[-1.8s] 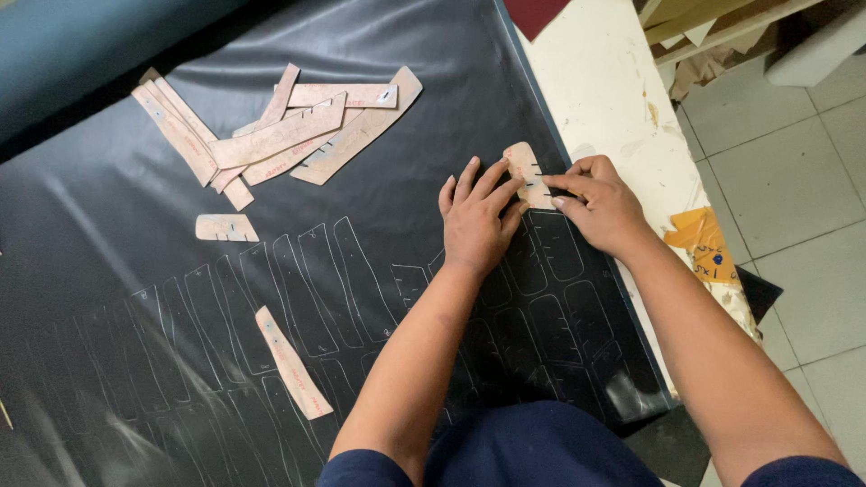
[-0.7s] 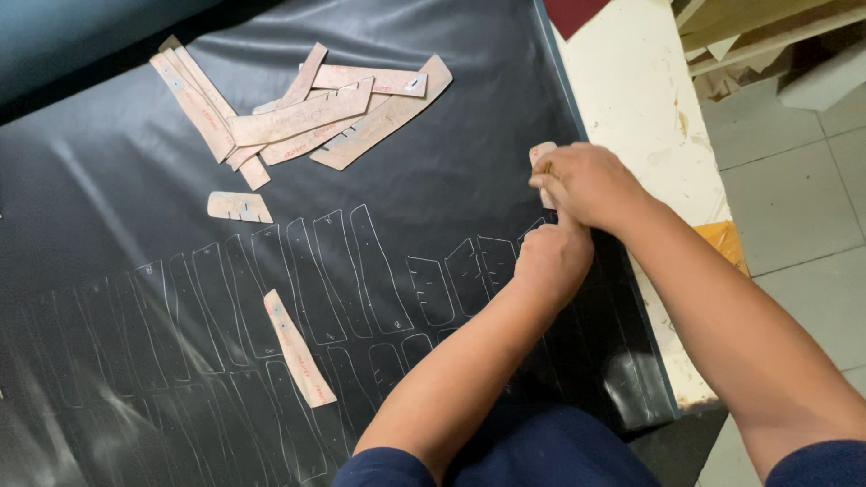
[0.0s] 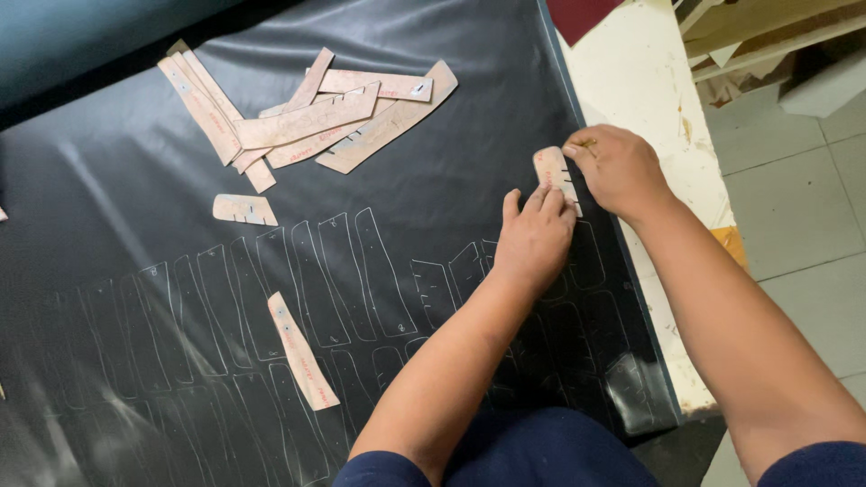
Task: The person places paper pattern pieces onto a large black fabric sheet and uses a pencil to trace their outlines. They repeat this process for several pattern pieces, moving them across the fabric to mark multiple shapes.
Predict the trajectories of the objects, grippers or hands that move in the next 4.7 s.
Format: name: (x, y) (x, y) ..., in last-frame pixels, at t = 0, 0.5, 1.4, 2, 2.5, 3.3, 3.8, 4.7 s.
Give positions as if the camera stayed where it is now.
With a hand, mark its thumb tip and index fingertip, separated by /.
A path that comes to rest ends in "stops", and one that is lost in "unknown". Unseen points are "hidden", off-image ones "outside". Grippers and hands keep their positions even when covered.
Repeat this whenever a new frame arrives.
small notched paper pattern piece: (556, 181) (556, 179) (556, 179) (557, 179) (556, 181) (525, 191) (520, 193) (518, 196)
thin yellow marking pencil: (585, 145) (589, 164) (596, 194) (593, 212) (593, 190) (592, 189) (555, 206) (553, 212)
left hand: (565, 222)/(569, 205) (557, 214)/(563, 206) (540, 205)/(556, 201) (528, 206)/(552, 198) (540, 208)/(543, 204) (512, 210)/(512, 189) (513, 221)/(504, 191) (512, 224)/(505, 194)
right hand: (570, 147)/(570, 148) (578, 167)/(578, 165) (585, 195)/(584, 192) (583, 214)/(585, 208) (582, 186)/(579, 184) (581, 195)/(565, 191) (558, 219)/(541, 201) (554, 226)/(538, 205)

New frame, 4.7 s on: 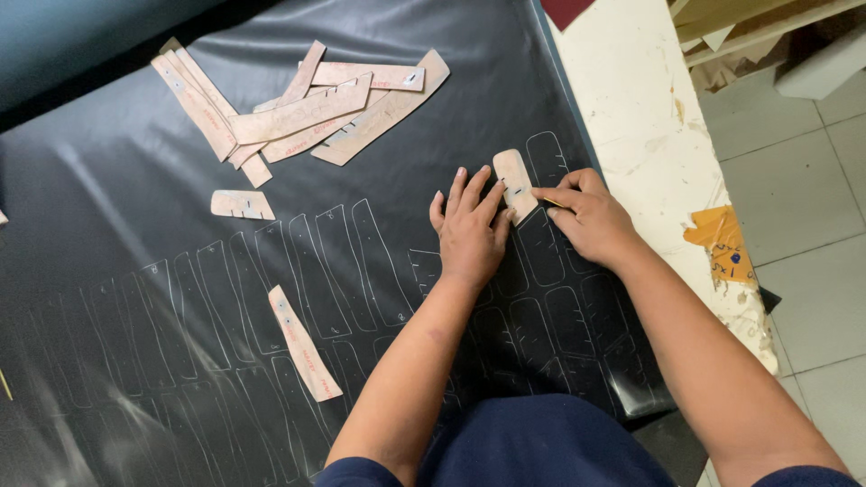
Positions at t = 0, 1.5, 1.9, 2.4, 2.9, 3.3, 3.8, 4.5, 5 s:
thin yellow marking pencil: (551, 200) (522, 214) (525, 189) (524, 172) (516, 150) (539, 146) (571, 199) (559, 188) (569, 202)
left hand: (511, 213)/(502, 183) (559, 250)/(554, 250) (557, 251)/(551, 245) (556, 236)/(549, 211) (530, 220)/(539, 214) (518, 218)/(533, 210) (516, 210)/(528, 201) (523, 218)/(514, 193) (514, 215)/(503, 190)
right hand: (552, 214)/(536, 194) (515, 210)/(518, 205) (516, 194)/(521, 195) (515, 174)/(519, 175) (511, 154)/(509, 153) (530, 144)/(531, 143) (561, 200)/(562, 198) (549, 188)/(546, 186) (562, 180)/(547, 179)

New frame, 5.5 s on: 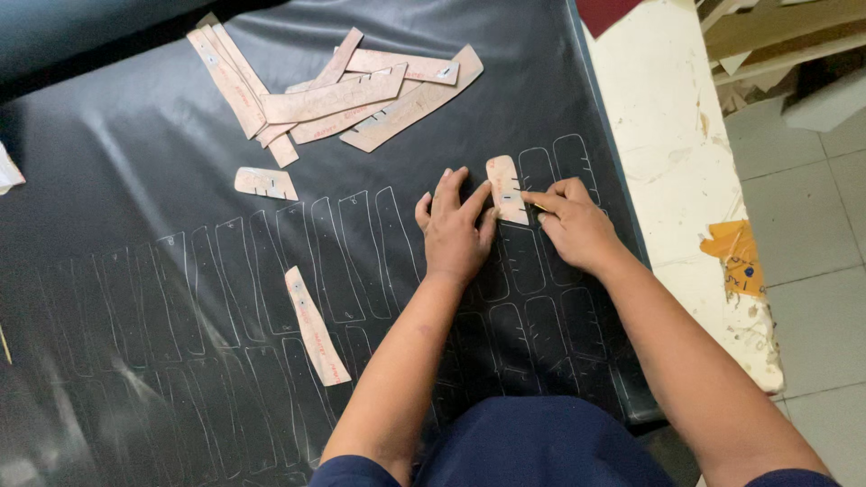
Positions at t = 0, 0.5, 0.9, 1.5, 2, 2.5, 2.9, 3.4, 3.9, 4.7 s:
thin yellow marking pencil: (539, 206) (535, 208) (535, 209) (535, 210) (535, 211) (521, 180) (502, 196) (498, 154) (528, 162) (543, 197)
left hand: (496, 211)/(488, 182) (494, 215)/(486, 188) (493, 215)/(485, 188) (494, 215)/(487, 188) (494, 219)/(496, 198) (535, 240)/(506, 211) (535, 253)/(527, 241) (529, 239)/(520, 221) (524, 239)/(520, 210) (498, 217)/(510, 215)
right hand: (543, 218)/(526, 197) (541, 225)/(522, 198) (538, 227)/(522, 198) (539, 230)/(523, 200) (540, 234)/(524, 202) (513, 184)/(514, 183) (492, 201)/(498, 204) (489, 159)/(492, 160) (522, 160)/(523, 161) (534, 199)/(533, 196)

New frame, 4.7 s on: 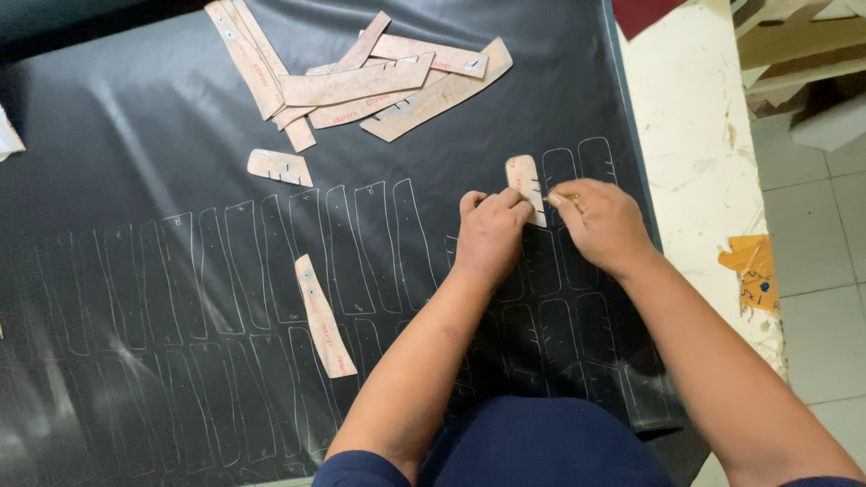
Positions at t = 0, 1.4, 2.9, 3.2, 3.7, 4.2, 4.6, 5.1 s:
small notched paper pattern piece: (525, 189) (524, 189) (489, 197) stops
thin yellow marking pencil: (564, 198) (543, 219) (525, 215) (525, 215) (525, 216) (526, 214) (528, 178) (529, 214)
left hand: (516, 215)/(529, 214) (512, 220)/(518, 210) (479, 220)/(474, 196) (479, 220)/(474, 195) (479, 221)/(475, 195) (499, 239)/(499, 214) (525, 241)/(501, 216) (489, 234)/(502, 219)
right hand: (555, 199)/(554, 196) (540, 215)/(539, 211) (527, 233)/(507, 203) (525, 234)/(508, 204) (523, 238)/(509, 206) (525, 238)/(512, 205) (531, 175)/(534, 176) (518, 219)/(513, 200)

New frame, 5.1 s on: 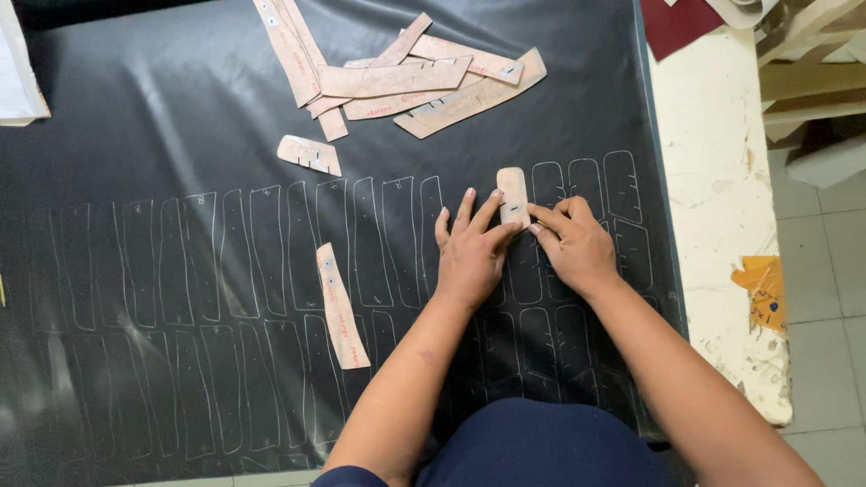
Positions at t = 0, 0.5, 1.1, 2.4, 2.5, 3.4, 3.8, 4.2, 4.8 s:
thin yellow marking pencil: (545, 223) (549, 219) (509, 229) (513, 174) (514, 167) (552, 218) (537, 233) (546, 209) (607, 218)
left hand: (506, 240)/(520, 226) (509, 247)/(519, 228) (541, 272)/(537, 272) (527, 244)/(527, 233) (520, 237)/(525, 231) (505, 234)/(514, 224) (506, 232)/(506, 223) (504, 234)/(502, 217) (501, 229)/(500, 216)
right hand: (535, 228)/(531, 209) (539, 217)/(535, 202) (504, 225)/(506, 222) (508, 179)/(507, 176) (507, 171)/(506, 170) (547, 218)/(547, 217) (528, 237)/(529, 232) (540, 209)/(536, 205) (604, 225)/(601, 212)

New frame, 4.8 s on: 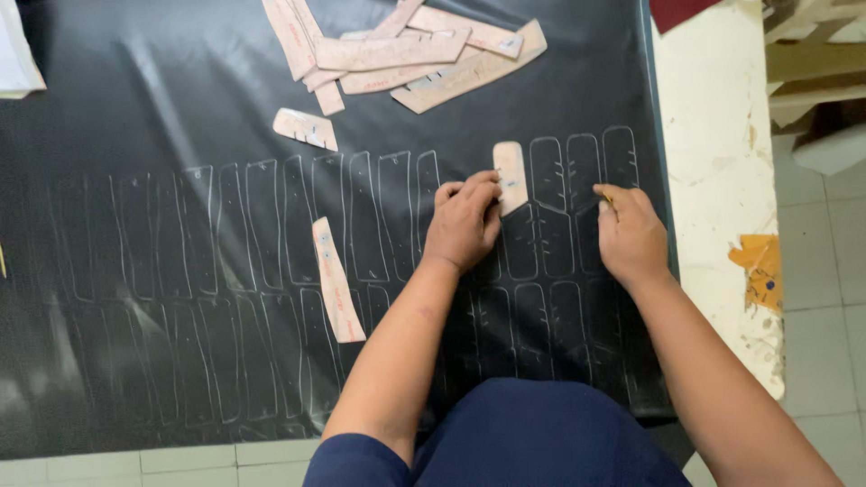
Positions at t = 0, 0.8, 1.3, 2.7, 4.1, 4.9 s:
thin yellow marking pencil: (606, 199) (640, 286) (685, 268) (606, 268) (538, 208) (520, 186)
left hand: (499, 208)/(498, 195) (467, 309)/(464, 276) (493, 325)/(482, 277) (490, 321)/(477, 278) (556, 307)/(554, 262) (557, 308)/(556, 263)
right hand: (603, 206)/(601, 193) (644, 286)/(643, 271) (685, 271)/(689, 256) (598, 268)/(603, 249) (530, 213)/(533, 182) (504, 192)/(535, 169)

